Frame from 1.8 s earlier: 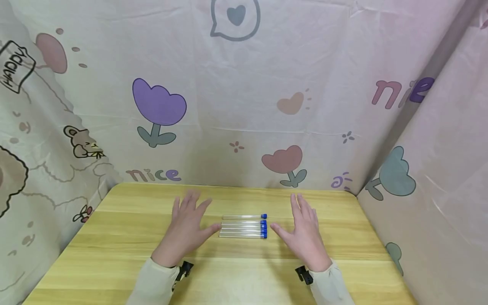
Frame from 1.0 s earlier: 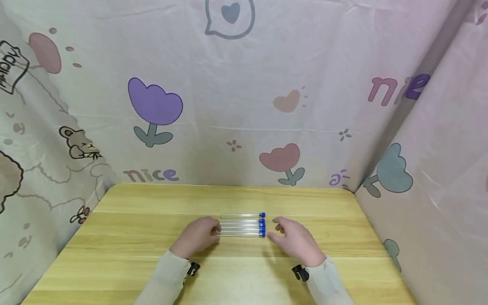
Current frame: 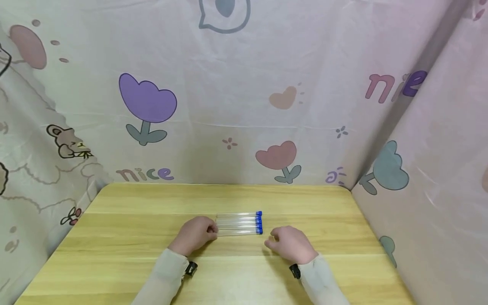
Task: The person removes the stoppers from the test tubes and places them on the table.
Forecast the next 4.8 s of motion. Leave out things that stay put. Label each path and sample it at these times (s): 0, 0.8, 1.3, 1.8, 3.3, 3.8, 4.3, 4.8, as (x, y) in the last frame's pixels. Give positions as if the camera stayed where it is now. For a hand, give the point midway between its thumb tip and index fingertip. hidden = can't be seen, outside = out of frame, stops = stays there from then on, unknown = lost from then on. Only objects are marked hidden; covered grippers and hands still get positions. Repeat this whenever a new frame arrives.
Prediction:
clear test tube: (237, 233) (238, 234) (238, 236) (238, 216) (237, 209) stops
blue stopper: (260, 232) (261, 234) (261, 235) (265, 213) (270, 209) stops
left hand: (211, 239) (212, 240) (211, 241) (210, 224) (204, 213) (204, 214) stops
right hand: (263, 242) (265, 244) (264, 243) (256, 228) (268, 208) stops

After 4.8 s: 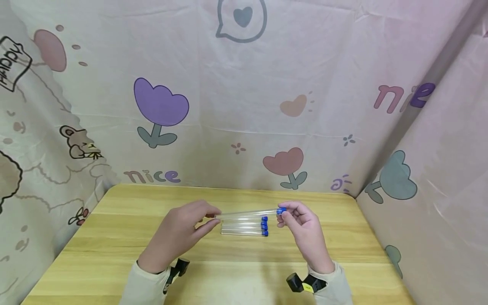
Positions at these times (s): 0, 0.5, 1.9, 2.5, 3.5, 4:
blue stopper: (281, 211) (281, 212) (275, 214) (279, 217) (278, 219) (276, 219)
left hand: (215, 221) (212, 220) (206, 214) (210, 217) (215, 221) (212, 220)
right hand: (277, 212) (274, 215) (270, 219) (272, 220) (272, 223) (271, 224)

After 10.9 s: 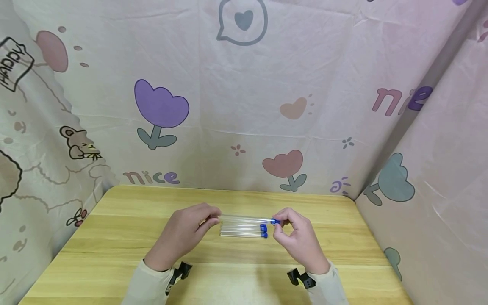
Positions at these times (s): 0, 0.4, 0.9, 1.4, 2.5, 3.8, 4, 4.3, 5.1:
right hand: (271, 227) (271, 222) (269, 222) (267, 224) (267, 224) (264, 231) (265, 231) (264, 233) (266, 236)

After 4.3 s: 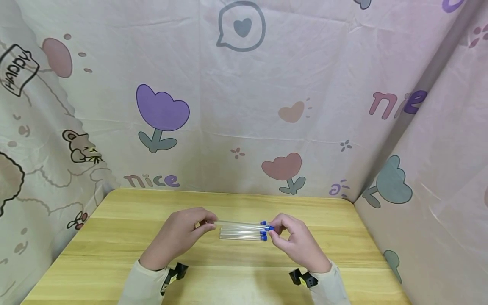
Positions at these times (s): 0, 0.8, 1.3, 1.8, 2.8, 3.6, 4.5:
clear test tube: (241, 225) (242, 227) (242, 227) (243, 227) (240, 222) (244, 235) (241, 243)
blue stopper: (271, 228) (271, 232) (270, 230) (271, 230) (278, 221) stops
left hand: (210, 228) (211, 229) (211, 227) (212, 227) (210, 223) (219, 236) (217, 245)
right hand: (263, 234) (265, 238) (265, 238) (265, 238) (271, 225) stops

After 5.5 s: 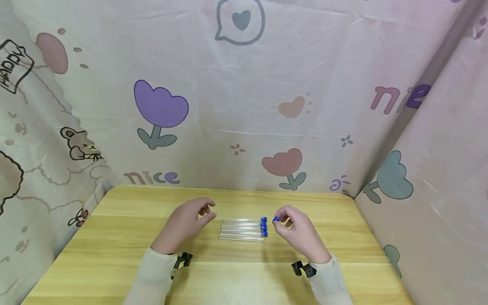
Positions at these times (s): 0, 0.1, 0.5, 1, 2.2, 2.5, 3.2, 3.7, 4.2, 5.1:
blue stopper: (276, 219) (276, 220) (274, 221) (276, 220) (296, 241) (296, 242) hidden hidden hidden hidden
left hand: (210, 214) (209, 213) (206, 214) (208, 216) (209, 222) (211, 220) (214, 219) (216, 222) (217, 227) (219, 236)
right hand: (270, 224) (271, 224) (269, 225) (271, 225) (292, 245) (294, 229) (270, 215) (270, 220) (267, 223) (268, 223)

